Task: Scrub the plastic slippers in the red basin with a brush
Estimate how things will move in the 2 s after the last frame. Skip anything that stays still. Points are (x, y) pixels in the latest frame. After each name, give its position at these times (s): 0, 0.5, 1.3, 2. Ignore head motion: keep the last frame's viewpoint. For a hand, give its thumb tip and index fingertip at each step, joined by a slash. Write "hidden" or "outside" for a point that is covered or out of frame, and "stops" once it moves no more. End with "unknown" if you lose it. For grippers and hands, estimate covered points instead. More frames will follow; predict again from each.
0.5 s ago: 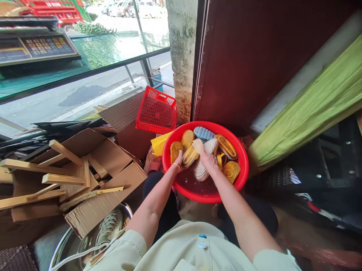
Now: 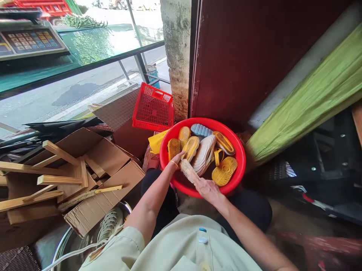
pale scrubbing brush: (190, 173) (223, 166) (228, 140) (223, 133)
yellow slipper with green cartoon: (191, 148) (191, 145) (186, 138) (186, 138)
beige slipper: (204, 154) (204, 154) (200, 162) (198, 158)
left hand: (185, 149)/(189, 154) (188, 156)/(186, 148) (207, 162)/(202, 145) (209, 165)/(206, 151)
right hand: (198, 185)/(192, 172) (222, 172)/(225, 161) (227, 151)/(231, 140) (226, 148)/(225, 136)

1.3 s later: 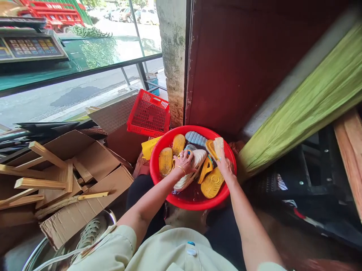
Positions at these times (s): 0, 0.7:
pale scrubbing brush: (219, 149) (215, 142)
left hand: (197, 170)/(193, 153) (200, 173)/(198, 158)

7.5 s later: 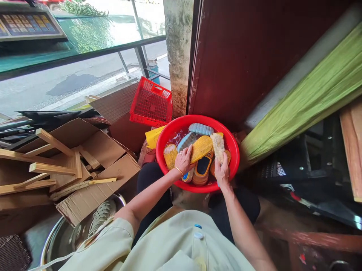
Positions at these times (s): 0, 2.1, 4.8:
pale scrubbing brush: (218, 147) (201, 143) (194, 164)
yellow slipper with green cartoon: (201, 148) (190, 147) (190, 141)
left hand: (195, 163)/(191, 145) (187, 147)/(184, 151) unknown
right hand: (217, 160)/(223, 153) (202, 148)/(202, 141) (200, 175)/(199, 165)

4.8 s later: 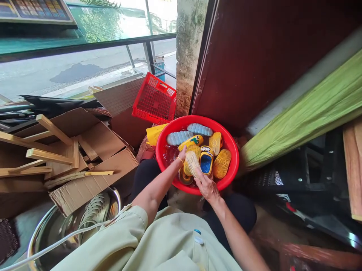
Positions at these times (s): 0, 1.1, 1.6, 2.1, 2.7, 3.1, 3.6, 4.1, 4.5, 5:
pale scrubbing brush: (193, 164) (198, 152) (193, 166) (200, 153) (195, 154) (195, 153) (193, 155) (193, 155) (208, 147) (216, 154)
small yellow slipper: hidden (189, 163) (189, 163) (187, 159) (184, 155) (185, 159) (185, 165) (184, 171) (186, 169) hidden
right hand: (198, 176)/(198, 166) (197, 162)/(199, 153) (196, 181)/(194, 170) (201, 162)/(204, 153) (196, 164)/(198, 155) (195, 164)/(197, 155) (195, 164)/(197, 156) (196, 165)/(197, 157) (209, 163)/(212, 157) (206, 162)/(217, 156)

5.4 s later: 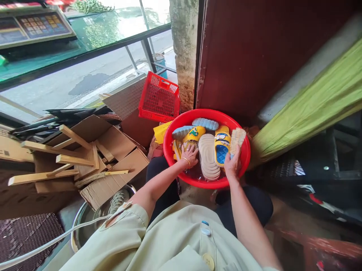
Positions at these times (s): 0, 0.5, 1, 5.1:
pale scrubbing brush: (237, 141) (231, 142) (234, 145) (194, 157)
left hand: (197, 161)/(198, 150) (197, 157)/(192, 146) (198, 161)/(197, 152) unknown
right hand: (228, 155)/(237, 146) (227, 158)/(233, 146) (226, 159)/(230, 148) (205, 175)/(196, 162)

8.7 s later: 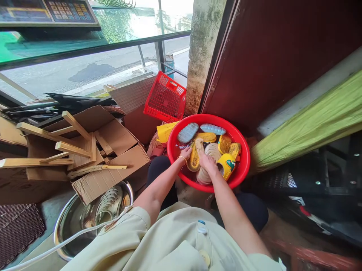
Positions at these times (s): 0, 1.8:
pale scrubbing brush: (200, 147) (212, 144)
right hand: (203, 160)/(201, 152) (207, 159)/(210, 148)

